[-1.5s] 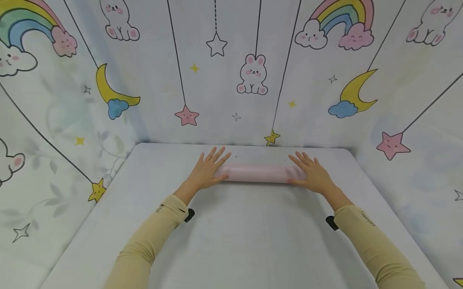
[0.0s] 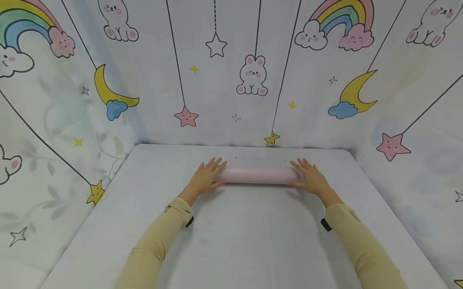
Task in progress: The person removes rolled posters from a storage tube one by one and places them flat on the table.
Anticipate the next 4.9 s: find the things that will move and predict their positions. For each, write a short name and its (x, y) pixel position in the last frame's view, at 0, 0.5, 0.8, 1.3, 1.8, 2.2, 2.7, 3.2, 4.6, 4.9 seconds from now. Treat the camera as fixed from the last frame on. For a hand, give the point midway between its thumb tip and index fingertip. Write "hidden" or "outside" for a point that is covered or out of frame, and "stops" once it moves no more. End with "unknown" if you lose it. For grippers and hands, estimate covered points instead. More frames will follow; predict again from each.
pink storage tube: (258, 175) (258, 175) (258, 175) (257, 174) (257, 175) (260, 179) (265, 187) stops
left hand: (227, 172) (225, 172) (223, 172) (222, 172) (222, 173) (224, 176) (228, 184) stops

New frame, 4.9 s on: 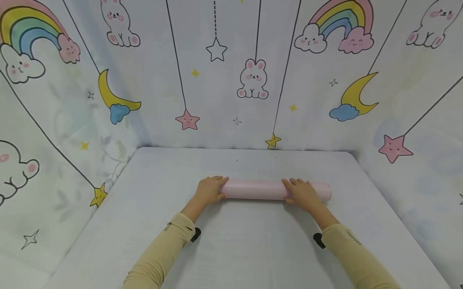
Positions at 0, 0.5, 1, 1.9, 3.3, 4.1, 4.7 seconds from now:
right hand: (286, 191) (275, 191) (262, 190) (257, 191) (257, 190) (257, 190) (265, 191)

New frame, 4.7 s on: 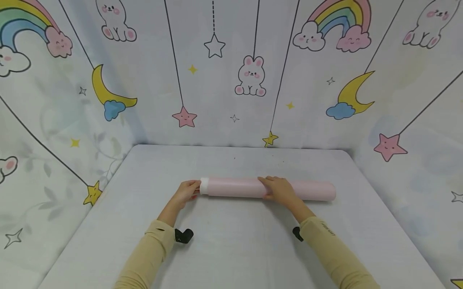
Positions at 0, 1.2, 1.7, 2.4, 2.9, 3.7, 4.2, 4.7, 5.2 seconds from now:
pink storage tube: (272, 189) (297, 190) (306, 190) stops
white-backed printed poster: (205, 186) (215, 187) (219, 187) (220, 187) (225, 188) (225, 188) (226, 188) (226, 187) (220, 190)
left hand: (202, 183) (197, 183) (195, 183) (193, 182) (211, 173) (240, 182) (242, 186) (241, 189) (236, 192)
right hand: (262, 189) (289, 190) (298, 191) stops

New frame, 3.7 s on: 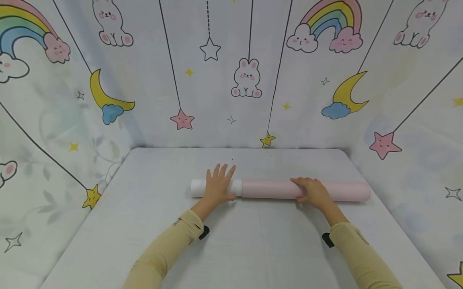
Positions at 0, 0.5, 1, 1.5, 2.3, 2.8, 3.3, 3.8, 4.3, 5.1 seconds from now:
pink storage tube: (305, 190) (306, 191) (306, 190) (306, 191) (317, 192) (319, 191) (318, 183) (321, 177) (323, 174) (323, 173)
white-backed printed poster: (223, 188) (224, 189) (223, 188) (218, 190) (209, 193) (209, 195) stops
left hand: (237, 182) (239, 187) (239, 189) (233, 193) (223, 196) (224, 198) stops
right hand: (296, 190) (296, 191) (297, 191) (297, 191) (309, 192) (311, 191) (308, 179) (314, 171) (317, 167) (314, 169)

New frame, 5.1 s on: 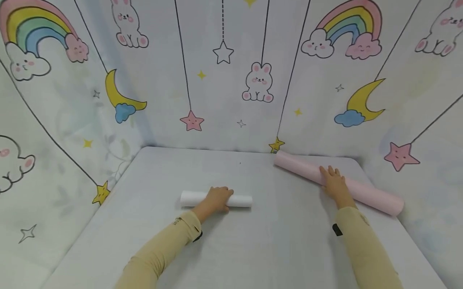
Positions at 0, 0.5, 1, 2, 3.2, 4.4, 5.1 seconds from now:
white-backed printed poster: (216, 200) (216, 202) (222, 211) (243, 219) (253, 213) (250, 210) (249, 210)
left hand: (232, 204) (231, 205) (231, 209) (245, 201) (251, 195) (248, 184) (241, 184)
right hand: (324, 177) (318, 178) (304, 183) (265, 195) (253, 214) (248, 205) (246, 212)

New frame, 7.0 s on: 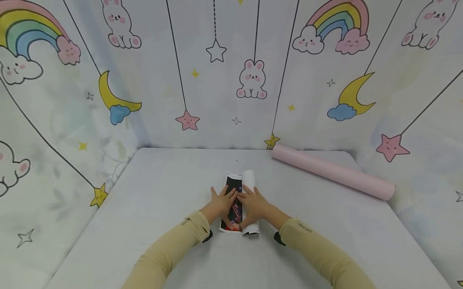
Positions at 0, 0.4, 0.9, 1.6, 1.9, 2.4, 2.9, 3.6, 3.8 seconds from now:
right hand: (238, 212) (240, 212) (247, 212) (255, 211) (256, 209) (264, 210) (270, 210) (280, 208) (283, 209)

